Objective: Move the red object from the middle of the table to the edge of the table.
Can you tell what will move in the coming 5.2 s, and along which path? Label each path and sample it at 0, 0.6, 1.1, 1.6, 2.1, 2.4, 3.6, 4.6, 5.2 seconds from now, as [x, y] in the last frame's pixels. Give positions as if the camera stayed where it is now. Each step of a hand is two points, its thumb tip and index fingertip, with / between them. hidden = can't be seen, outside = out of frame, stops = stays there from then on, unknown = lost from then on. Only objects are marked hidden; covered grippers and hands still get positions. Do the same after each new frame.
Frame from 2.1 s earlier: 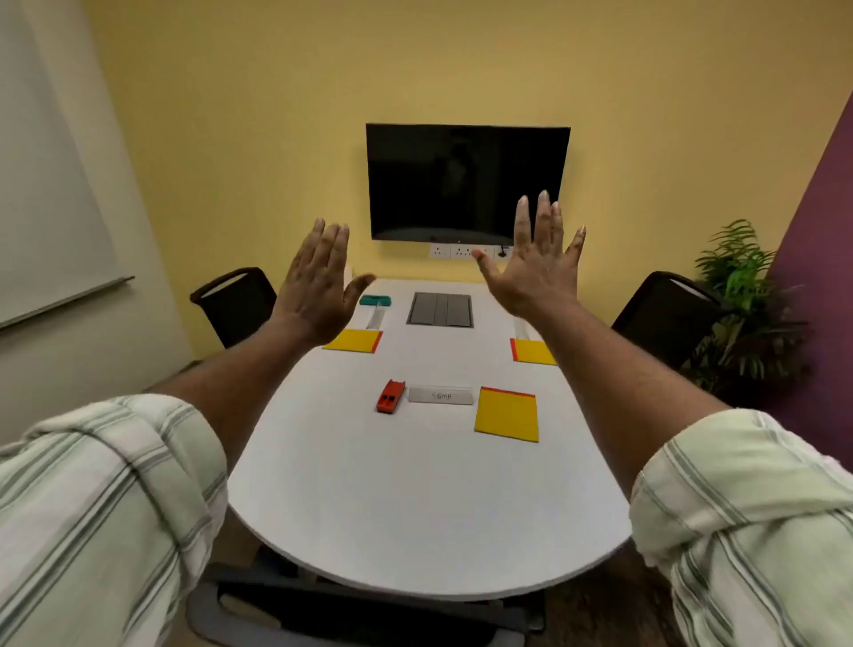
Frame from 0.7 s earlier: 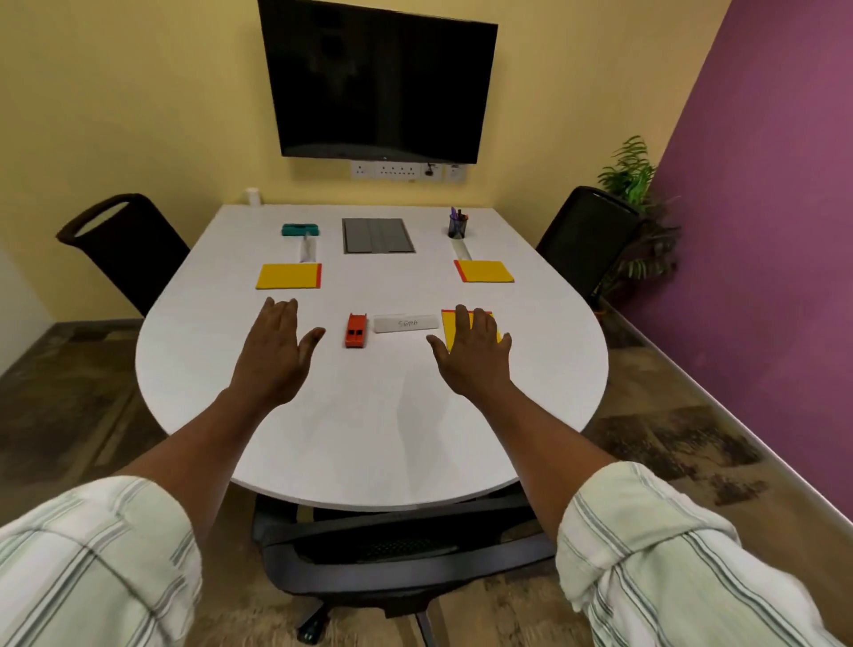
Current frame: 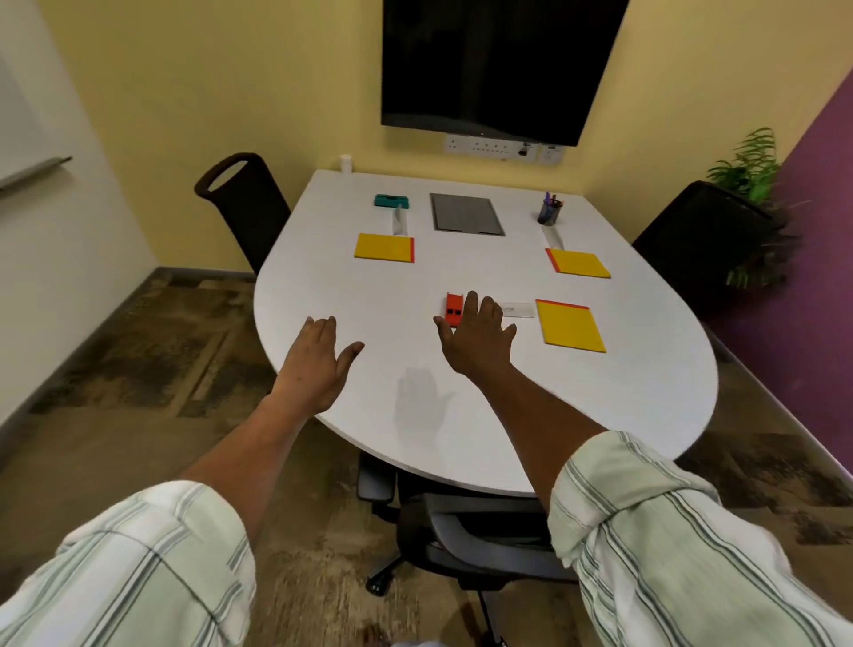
red plastic whiteboard eraser: [454, 310] [454, 310] [454, 310] [454, 310] [454, 310] [454, 308] [355, 274] [170, 221] [156, 189]
left hand: [354, 343]/[326, 316] [295, 284]/[280, 273] [305, 265]/[302, 256] [345, 266]/[346, 263] [416, 284]/[413, 282] [431, 295]/[426, 296] [319, 256]/[318, 273] [130, 197]/[142, 219] [119, 165]/[132, 184]
right hand: [437, 316]/[470, 295] [342, 278]/[372, 268] [360, 277]/[392, 274] [394, 293]/[425, 291] [436, 311]/[469, 313] [439, 307]/[469, 312] [341, 278]/[357, 272] [152, 223]/[167, 212] [141, 187]/[160, 178]

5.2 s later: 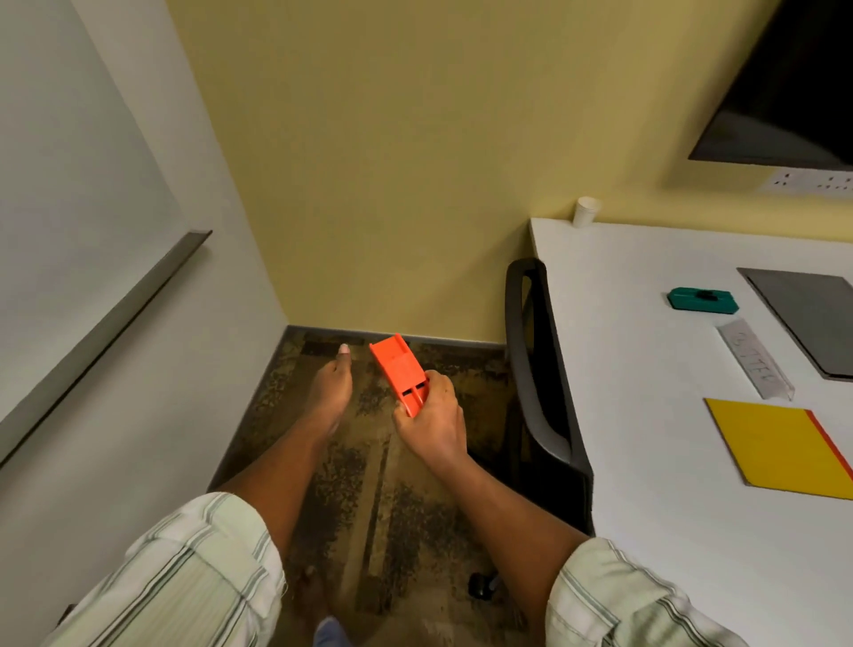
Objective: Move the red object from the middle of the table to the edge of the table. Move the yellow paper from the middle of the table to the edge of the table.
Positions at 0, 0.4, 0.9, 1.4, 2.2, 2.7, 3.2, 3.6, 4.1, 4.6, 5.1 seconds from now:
red plastic whiteboard eraser: [403, 374] [399, 298] [436, 252] [505, 217] [603, 215] [687, 221] [710, 236] [704, 239] [699, 242] [707, 246] [707, 246]
left hand: [345, 339]/[356, 359] [355, 276]/[354, 298] [396, 241]/[389, 237] [467, 202]/[460, 210] [575, 189]/[567, 206] [641, 187]/[628, 199] [664, 213]/[658, 214] [668, 219]/[663, 221] [668, 221]/[663, 223] [667, 218]/[661, 221] [651, 203]/[654, 205]
right hand: [397, 399]/[422, 368] [379, 311]/[406, 297] [418, 259]/[438, 250] [490, 217]/[506, 215] [587, 209]/[600, 213] [669, 219]/[684, 220] [708, 239]/[715, 235] [708, 242]/[713, 239] [704, 245]/[716, 241] [686, 242]/[710, 243] [665, 224]/[682, 232]

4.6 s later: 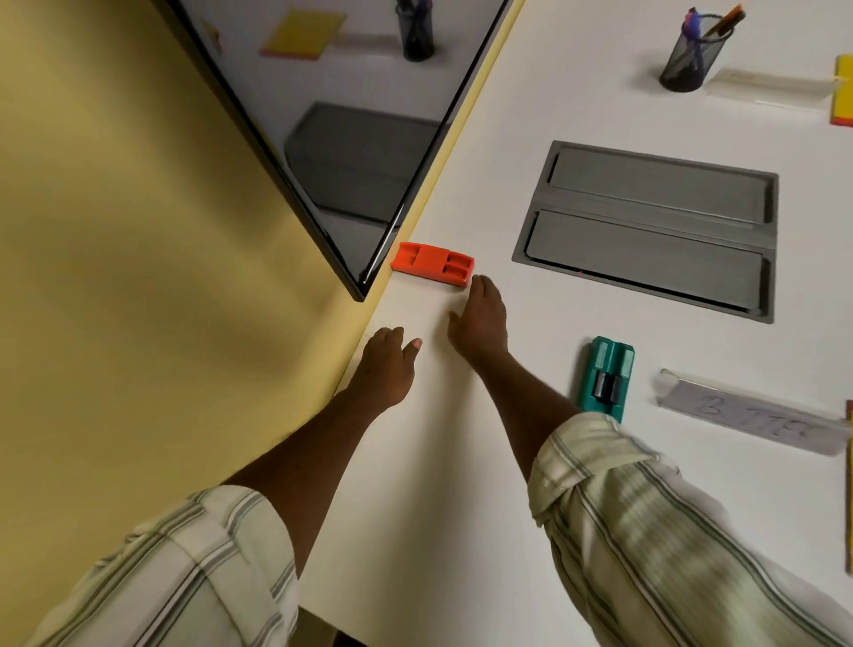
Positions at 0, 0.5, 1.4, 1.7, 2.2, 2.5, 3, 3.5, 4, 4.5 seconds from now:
left hand: [414, 344]/[400, 339] [413, 419]/[402, 388] outside unknown
right hand: [456, 320]/[475, 286] [464, 402]/[491, 375] outside unknown

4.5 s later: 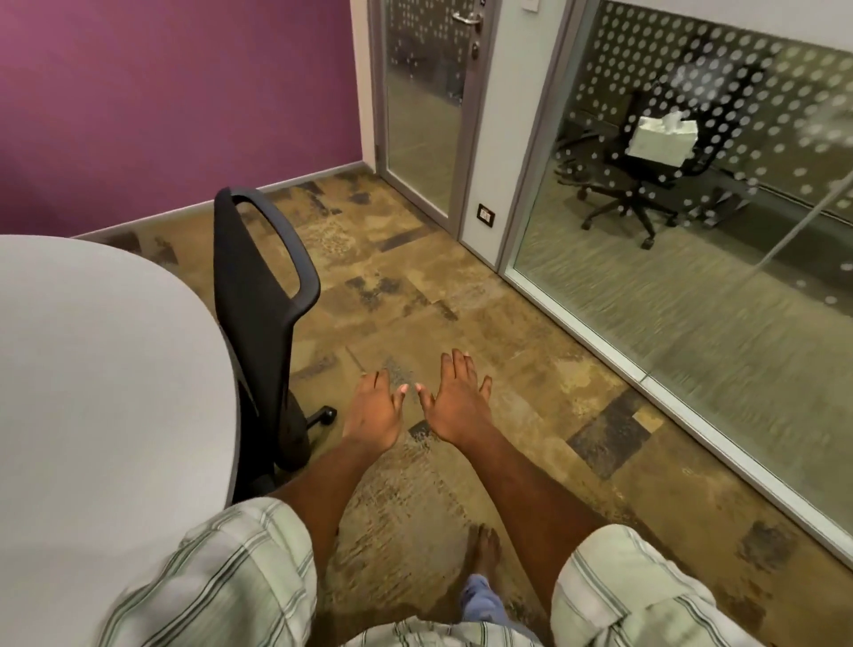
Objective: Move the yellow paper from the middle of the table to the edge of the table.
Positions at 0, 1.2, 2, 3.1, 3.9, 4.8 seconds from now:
left hand: [402, 385]/[385, 373] [345, 180]/[322, 179] [230, 149]/[207, 157] [27, 235]/[29, 254] outside outside
right hand: [420, 381]/[447, 354] [362, 173]/[366, 161] [241, 149]/[227, 141] [38, 217]/[13, 218] outside outside

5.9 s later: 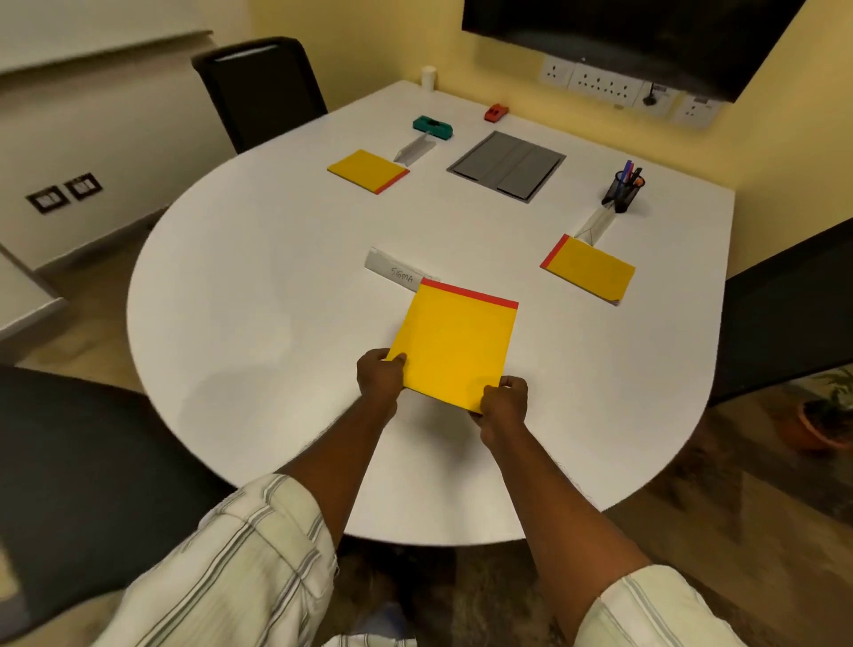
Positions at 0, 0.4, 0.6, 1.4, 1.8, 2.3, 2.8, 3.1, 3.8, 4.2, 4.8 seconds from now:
yellow notepad with red strip: [453, 343] [413, 390] [347, 393] outside outside outside outside outside [82, 86] [132, 55] [209, 40]
left hand: [403, 360]/[394, 357] [339, 435]/[331, 415] [241, 458]/[242, 430] outside outside outside outside outside [45, 89]/[50, 82] [99, 53]/[106, 46] [182, 35]/[187, 27]
right hand: [487, 400]/[492, 383] [463, 459]/[473, 446] [399, 466]/[423, 452] outside outside outside outside outside [89, 84]/[99, 89] [130, 51]/[142, 58] [213, 40]/[221, 46]

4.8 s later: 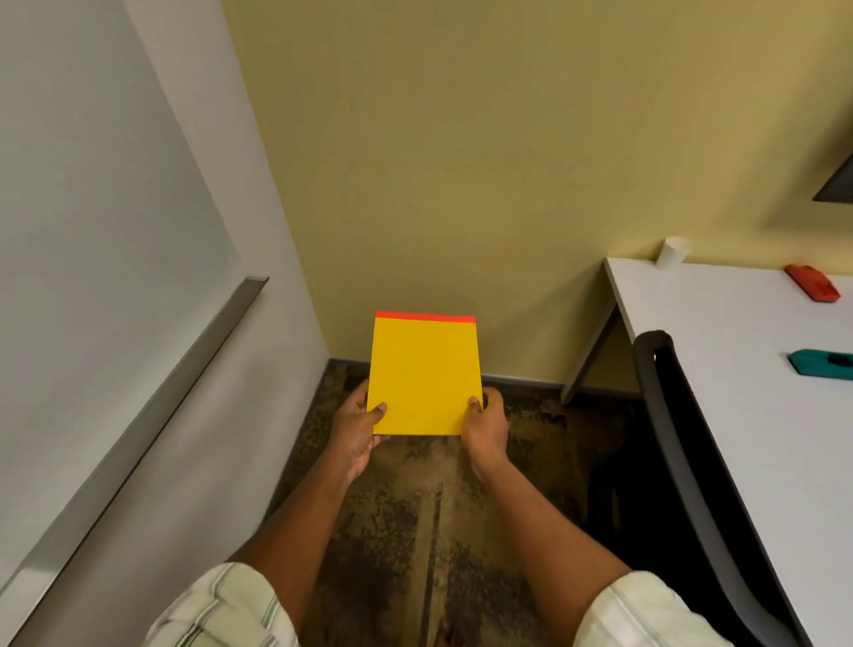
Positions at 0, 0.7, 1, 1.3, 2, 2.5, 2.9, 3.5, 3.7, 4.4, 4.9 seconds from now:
yellow notepad with red strip: [425, 374] [491, 256] [522, 246] [576, 241] [698, 250] [747, 257] [775, 263] [770, 273] [765, 273] [758, 274] [755, 277]
left hand: [387, 403]/[384, 376] [454, 268]/[459, 257] [486, 255]/[493, 244] [539, 244]/[547, 235] [659, 241]/[674, 231] [706, 244]/[717, 242] [736, 248]/[732, 243] [733, 253]/[732, 252] [728, 250]/[728, 250] [721, 252]/[722, 250] [724, 258]/[726, 257]
right hand: [479, 395]/[479, 389] [515, 279]/[523, 283] [542, 271]/[547, 275] [598, 265]/[599, 272] [713, 278]/[720, 288] [757, 287]/[765, 298] [787, 293]/[793, 300] [780, 296]/[785, 304] [774, 297]/[777, 305] [755, 295]/[759, 301] [745, 298]/[756, 310]

